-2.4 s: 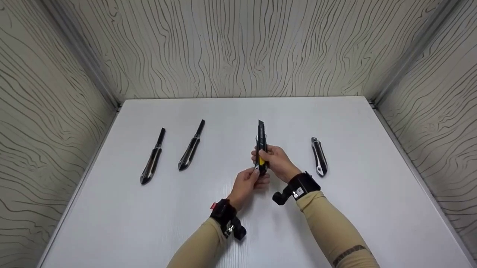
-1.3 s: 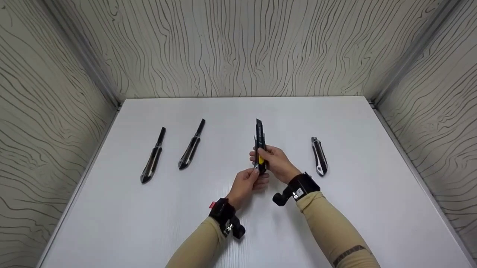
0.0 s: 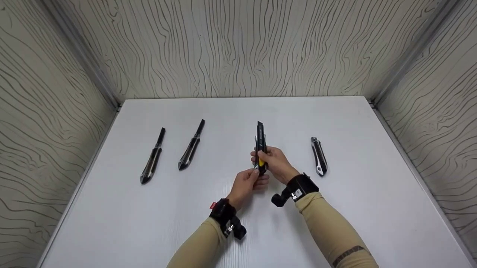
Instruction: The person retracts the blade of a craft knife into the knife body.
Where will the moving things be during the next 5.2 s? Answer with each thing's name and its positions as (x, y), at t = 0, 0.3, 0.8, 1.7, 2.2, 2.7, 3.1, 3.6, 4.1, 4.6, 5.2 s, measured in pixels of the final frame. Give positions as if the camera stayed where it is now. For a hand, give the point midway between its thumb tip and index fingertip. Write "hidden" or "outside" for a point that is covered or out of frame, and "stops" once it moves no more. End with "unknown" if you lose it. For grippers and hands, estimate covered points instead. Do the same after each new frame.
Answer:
black craft knife with yellow slider: (262, 150) (261, 150) (261, 150) (260, 150) (260, 150) (261, 151) (266, 151) (281, 154) (298, 154) (306, 153) (303, 154)
left hand: (268, 177) (267, 177) (267, 178) (266, 177) (266, 176) (267, 177) (271, 177) (283, 182) (297, 184) (300, 185) (292, 184)
right hand: (263, 157) (263, 158) (262, 158) (262, 159) (261, 160) (261, 162) (266, 163) (279, 164) (295, 165) (306, 165) (306, 165)

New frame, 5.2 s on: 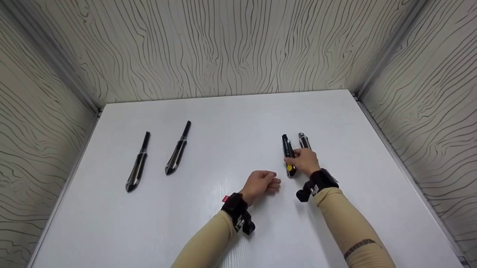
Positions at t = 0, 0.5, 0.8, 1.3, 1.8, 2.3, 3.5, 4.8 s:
silver and black craft knife: (178, 151) (178, 151) (178, 151) (178, 151) (178, 151) (178, 151) (178, 150) (204, 143)
left hand: (281, 182) (274, 180) (269, 179) (258, 174) (229, 165) (193, 161) (181, 173) (209, 165)
right hand: (295, 162) (297, 162) (297, 164) (298, 159) (271, 157) (244, 164) (236, 168) (246, 164)

